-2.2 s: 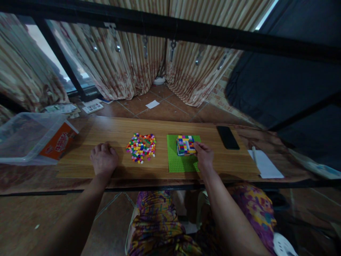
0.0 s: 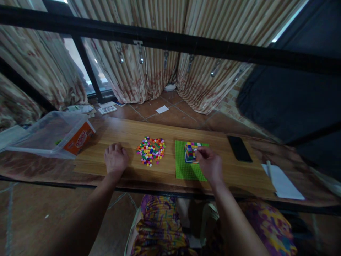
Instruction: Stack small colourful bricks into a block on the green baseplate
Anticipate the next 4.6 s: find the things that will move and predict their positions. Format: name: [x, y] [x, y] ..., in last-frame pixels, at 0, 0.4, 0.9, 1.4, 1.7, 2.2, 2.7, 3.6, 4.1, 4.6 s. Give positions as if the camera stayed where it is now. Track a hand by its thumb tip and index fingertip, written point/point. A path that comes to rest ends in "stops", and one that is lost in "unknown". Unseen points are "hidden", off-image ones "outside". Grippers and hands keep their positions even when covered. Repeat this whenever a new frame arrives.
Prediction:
right hand: [195, 151]/[194, 151] [195, 149]/[191, 149] [195, 148]/[191, 147] [198, 145]/[197, 145] [196, 145]/[197, 145] [195, 146]/[197, 144] [193, 145]/[196, 143] [179, 154]/[175, 153] [158, 154]/[155, 155] [159, 153]/[158, 154]

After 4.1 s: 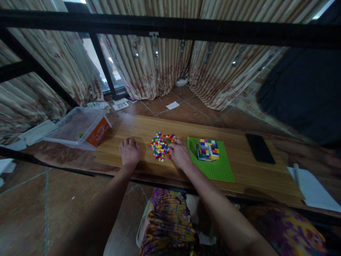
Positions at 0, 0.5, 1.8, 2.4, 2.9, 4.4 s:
small pale pink brick: hidden [170, 147] [171, 148] [191, 165] [199, 171] [212, 142]
left hand: [136, 144]/[135, 140] [136, 144]/[135, 140] [135, 143]/[135, 139] [191, 169]/[190, 165] [202, 173]/[199, 174] [182, 170]/[182, 172]
right hand: [170, 149]/[167, 150] [171, 148]/[170, 149] [172, 149]/[171, 150] [192, 166]/[192, 163] [200, 172]/[199, 171] [213, 143]/[210, 143]

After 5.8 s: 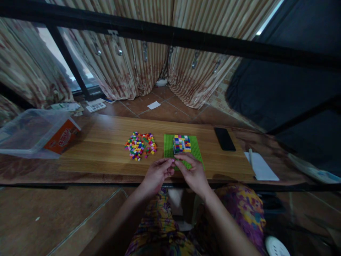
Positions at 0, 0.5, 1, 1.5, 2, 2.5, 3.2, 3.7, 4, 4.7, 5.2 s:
small pink brick: [174, 159] [176, 161] [185, 139] [183, 139] hidden hidden hidden hidden hidden hidden hidden
small white brick: hidden hidden hidden hidden hidden hidden hidden hidden hidden [141, 159] [187, 146]
left hand: [174, 161]/[173, 162] [177, 161]/[178, 165] [123, 148]/[123, 148] [116, 142]/[116, 140] [118, 142]/[120, 142] stops
right hand: [177, 162]/[173, 158] [180, 163]/[177, 161] [185, 139]/[184, 141] [181, 139]/[183, 139] [185, 137]/[186, 137] [182, 139]/[185, 136] [191, 144]/[190, 143] [155, 155]/[152, 154] [154, 154]/[151, 154] [143, 160]/[141, 161] [186, 148]/[185, 146]

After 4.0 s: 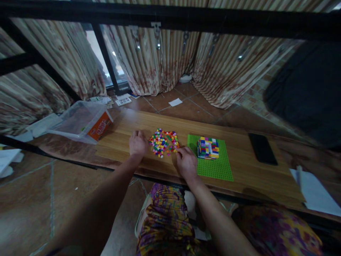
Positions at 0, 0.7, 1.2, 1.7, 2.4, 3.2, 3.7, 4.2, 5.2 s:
small white brick: hidden [164, 156] [216, 150] [213, 143] [212, 142] hidden hidden hidden hidden
right hand: [177, 153]/[173, 152] [166, 157]/[164, 158] [216, 152]/[214, 149] [212, 142]/[211, 143] [215, 143]/[211, 144] [217, 140]/[217, 140] [210, 141]/[214, 139] [215, 140]/[218, 138] [179, 155]/[177, 153]

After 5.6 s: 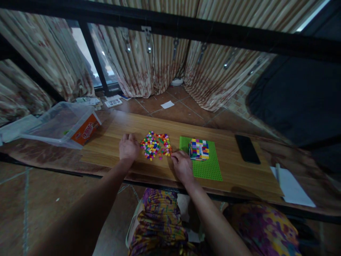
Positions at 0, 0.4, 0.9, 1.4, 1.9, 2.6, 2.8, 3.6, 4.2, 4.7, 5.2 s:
small orange brick: [171, 154] [199, 149] [198, 146] [201, 144] hidden hidden hidden hidden hidden hidden hidden
small red brick: hidden hidden hidden hidden hidden hidden hidden [171, 152] [198, 151] [198, 146] [201, 144]
right hand: [173, 156]/[169, 158] [200, 150]/[196, 150] [199, 146]/[195, 147] [202, 145]/[199, 145] [200, 143]/[201, 144] [199, 143]/[199, 144] [205, 143]/[203, 143] [173, 153]/[170, 154] [198, 153]/[196, 153] [201, 146]/[197, 147] [202, 146]/[198, 145]

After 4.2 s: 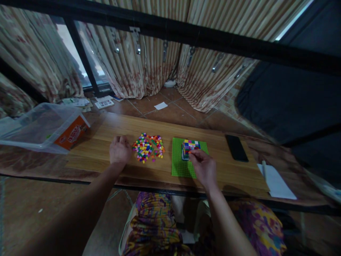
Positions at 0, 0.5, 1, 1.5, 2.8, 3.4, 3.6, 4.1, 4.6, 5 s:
small red brick: [190, 152] [191, 147] [193, 145] [191, 148] hidden hidden hidden hidden hidden hidden
small red-orange brick: hidden hidden hidden hidden [164, 150] [164, 150] [164, 151] [175, 153] [195, 145] [191, 146]
right hand: [190, 154]/[189, 153] [193, 147]/[189, 147] [195, 147]/[191, 146] [194, 149]/[191, 149] [195, 145]/[193, 147] [167, 152]/[164, 154] [164, 151]/[163, 154] [176, 154]/[173, 154] [198, 147]/[193, 147] [194, 147]/[190, 147]

